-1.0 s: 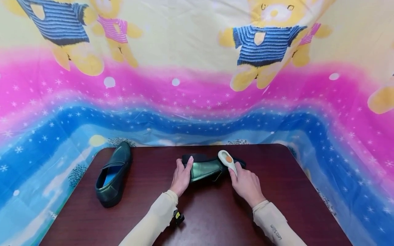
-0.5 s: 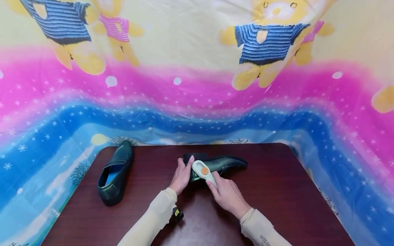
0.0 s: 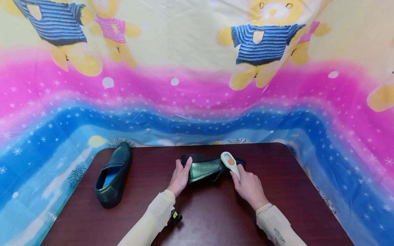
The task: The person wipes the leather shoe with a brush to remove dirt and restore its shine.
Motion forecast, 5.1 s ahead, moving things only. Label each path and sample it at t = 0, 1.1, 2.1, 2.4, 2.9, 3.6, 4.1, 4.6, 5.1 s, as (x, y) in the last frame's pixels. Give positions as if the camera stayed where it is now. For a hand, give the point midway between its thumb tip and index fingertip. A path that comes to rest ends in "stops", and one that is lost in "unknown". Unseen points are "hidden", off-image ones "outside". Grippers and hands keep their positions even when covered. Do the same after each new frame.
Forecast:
white shoe brush with orange button: (233, 166) (229, 166) (220, 170) (222, 169) (213, 168) (238, 160) (220, 166) (240, 161) (239, 160)
right hand: (236, 173) (232, 173) (222, 176) (225, 174) (218, 175) (240, 165) (223, 172) (241, 165) (240, 164)

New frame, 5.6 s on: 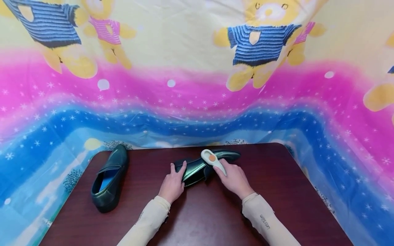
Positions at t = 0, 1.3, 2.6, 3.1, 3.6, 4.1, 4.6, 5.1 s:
white shoe brush with orange button: (216, 162) (211, 159) (219, 158) (240, 157) (219, 152) (236, 151) (226, 152) (235, 154)
left hand: (187, 172) (187, 173) (186, 170) (185, 167) (186, 169) (186, 169) (185, 167) (184, 165)
right hand: (218, 166) (215, 163) (223, 163) (241, 162) (224, 157) (238, 157) (229, 156) (238, 159)

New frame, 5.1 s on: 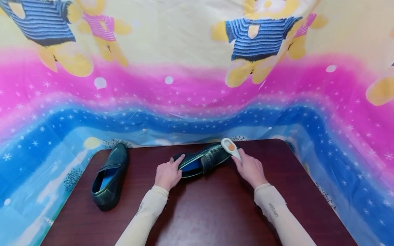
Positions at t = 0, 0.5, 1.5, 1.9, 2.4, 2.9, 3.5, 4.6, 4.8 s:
white shoe brush with orange button: (235, 152) (244, 151) (240, 150) (224, 152) (244, 154) (244, 151) (247, 153) (235, 154) (246, 154)
right hand: (238, 156) (246, 156) (241, 155) (227, 155) (246, 159) (245, 156) (249, 158) (238, 159) (249, 159)

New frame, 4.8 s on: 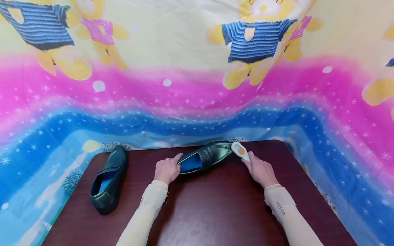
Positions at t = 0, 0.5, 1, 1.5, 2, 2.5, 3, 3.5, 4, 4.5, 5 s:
dark green leather loafer: (204, 157) (204, 159) (203, 160) (203, 160) (204, 160) (205, 160) (207, 163) (209, 165) (215, 168) (221, 168) (224, 169)
white shoe brush with orange button: (244, 155) (252, 155) (257, 154) (262, 157) (262, 160) (263, 164) stops
left hand: (183, 160) (183, 160) (183, 161) (182, 161) (182, 162) (183, 161) (190, 168) (199, 169) (210, 174) (219, 177) (228, 179)
right hand: (248, 160) (257, 161) (262, 159) (268, 163) (267, 164) (239, 161) (220, 162) (223, 163) (230, 161) (233, 159) (236, 158)

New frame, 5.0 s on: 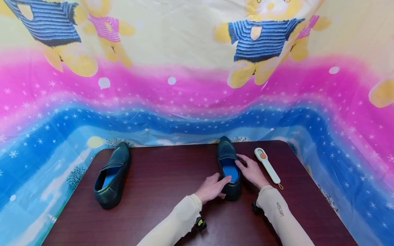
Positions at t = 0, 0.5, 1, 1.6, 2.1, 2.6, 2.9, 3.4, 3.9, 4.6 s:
dark green leather loafer: (113, 175) (113, 175) (113, 175) (113, 175) (115, 173) (135, 172) (158, 172) (176, 177) (173, 170) (171, 167)
white shoe brush with orange button: (267, 164) (267, 164) (267, 164) (266, 163) (265, 162) (266, 156) (260, 147) (240, 147) (217, 150) (150, 178)
left hand: (231, 178) (228, 178) (183, 172) (112, 182) (116, 184) (133, 189) (148, 188) (156, 184) (153, 169) (151, 176)
right hand: (239, 157) (239, 158) (261, 157) (271, 168) (270, 170) (270, 161) (262, 151) (242, 149) (220, 152) (157, 182)

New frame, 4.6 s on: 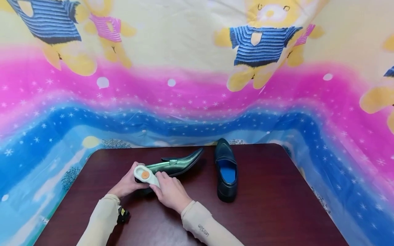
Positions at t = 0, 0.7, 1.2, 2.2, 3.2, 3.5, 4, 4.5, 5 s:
white shoe brush with orange button: (150, 178) (174, 169) (152, 180) (165, 176) (181, 173) (180, 172) (186, 167) (182, 169) (197, 158)
right hand: (155, 183) (179, 175) (159, 185) (169, 182) (185, 178) (183, 179) (189, 173) (184, 173) (198, 165)

